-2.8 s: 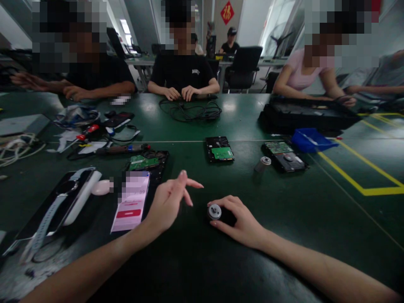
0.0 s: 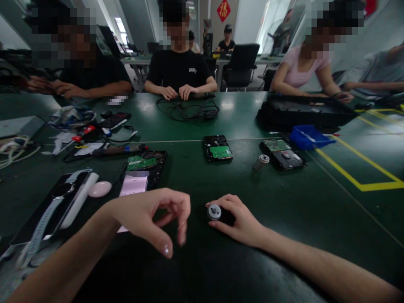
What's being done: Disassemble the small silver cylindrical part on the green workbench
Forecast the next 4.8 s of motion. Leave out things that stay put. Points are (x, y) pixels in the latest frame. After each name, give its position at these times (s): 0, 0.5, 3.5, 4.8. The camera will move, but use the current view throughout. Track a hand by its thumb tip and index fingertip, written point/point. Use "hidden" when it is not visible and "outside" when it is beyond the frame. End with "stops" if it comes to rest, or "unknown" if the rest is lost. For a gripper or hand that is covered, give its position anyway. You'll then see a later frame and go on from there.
left hand: (170, 269)/(180, 233) (179, 250)/(188, 226) (215, 221)/(208, 204) (215, 220)/(210, 203)

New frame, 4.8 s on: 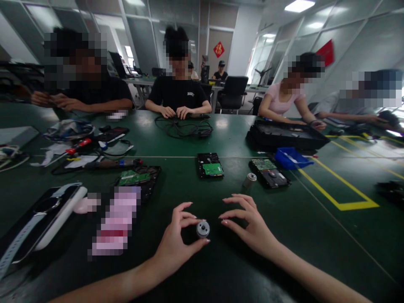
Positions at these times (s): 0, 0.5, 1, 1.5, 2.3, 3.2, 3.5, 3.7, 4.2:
tiny dark gear: (203, 228) (203, 227) (203, 226) (203, 227) (222, 225) (204, 227) (204, 227) (203, 225) hidden
left hand: (204, 237)/(200, 220) (205, 240)/(193, 206) (206, 239)/(194, 207) (205, 239)/(195, 208) stops
right hand: (223, 221)/(219, 217) (206, 224)/(201, 223) (217, 220)/(206, 210) (210, 221)/(207, 213) (225, 236)/(221, 219) (223, 211)/(218, 213) (260, 180)/(248, 193) (208, 225)/(207, 211) (225, 219)/(227, 214)

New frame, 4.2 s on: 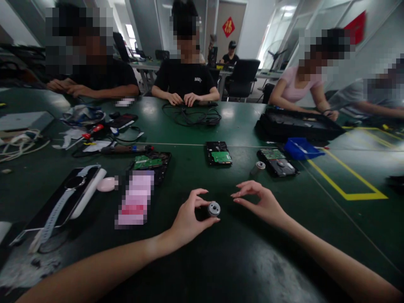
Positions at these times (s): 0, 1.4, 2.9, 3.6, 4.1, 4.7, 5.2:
tiny dark gear: hidden hidden (237, 234) (224, 216) (216, 205) (215, 206) hidden
right hand: (236, 201)/(237, 197) (216, 208)/(219, 210) (239, 217)/(235, 207) (231, 236)/(227, 230) (219, 208)/(217, 204) (218, 210)/(217, 206) (219, 212)/(214, 197)

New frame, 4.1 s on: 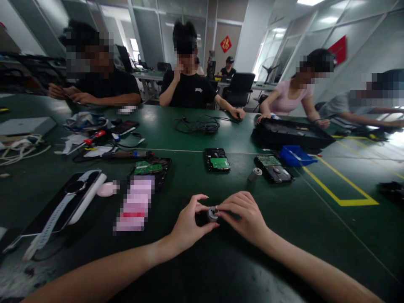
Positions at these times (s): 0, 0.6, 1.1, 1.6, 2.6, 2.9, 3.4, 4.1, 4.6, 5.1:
tiny dark gear: (215, 210) (215, 211) hidden hidden (232, 222) (226, 210) hidden hidden (229, 215) (228, 212)
right hand: (219, 213)/(216, 209) (217, 215)/(217, 211) (219, 216)/(214, 202) (212, 214)/(216, 206) (234, 225)/(236, 223) (229, 214)/(234, 210) (217, 213)/(219, 210) (215, 212)/(215, 208) (232, 216)/(232, 210) (231, 214)/(232, 209)

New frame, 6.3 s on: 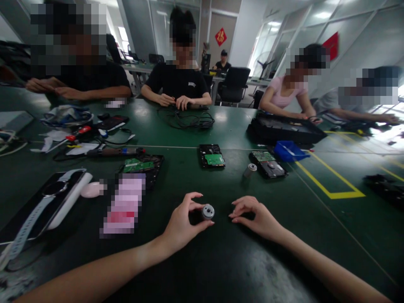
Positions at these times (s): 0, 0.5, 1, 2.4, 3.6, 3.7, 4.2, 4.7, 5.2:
tiny dark gear: (230, 219) (210, 210) (208, 211) hidden hidden hidden (209, 212) (209, 211) (220, 215)
right hand: (234, 220)/(235, 215) (214, 211)/(217, 206) (227, 190)/(222, 197) (210, 210)/(211, 208) (209, 213)/(209, 209) (209, 214)/(209, 210) (215, 205)/(213, 200) (216, 205)/(214, 201) (220, 206)/(221, 202)

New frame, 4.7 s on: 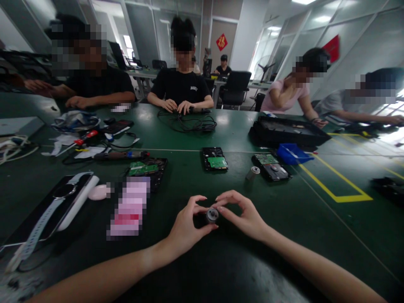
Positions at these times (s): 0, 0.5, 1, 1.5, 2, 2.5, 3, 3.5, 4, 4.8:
tiny dark gear: (213, 214) (224, 218) (235, 222) (215, 212) (214, 213) (213, 214) (213, 214) hidden hidden hidden
right hand: (220, 208)/(218, 203) (224, 208)/(225, 204) (237, 227)/(234, 215) (221, 215)/(219, 210) (216, 212)/(215, 209) (230, 197)/(225, 195) (225, 206)/(221, 202) (215, 213)/(213, 213) (213, 217)/(212, 213) (217, 213)/(213, 217)

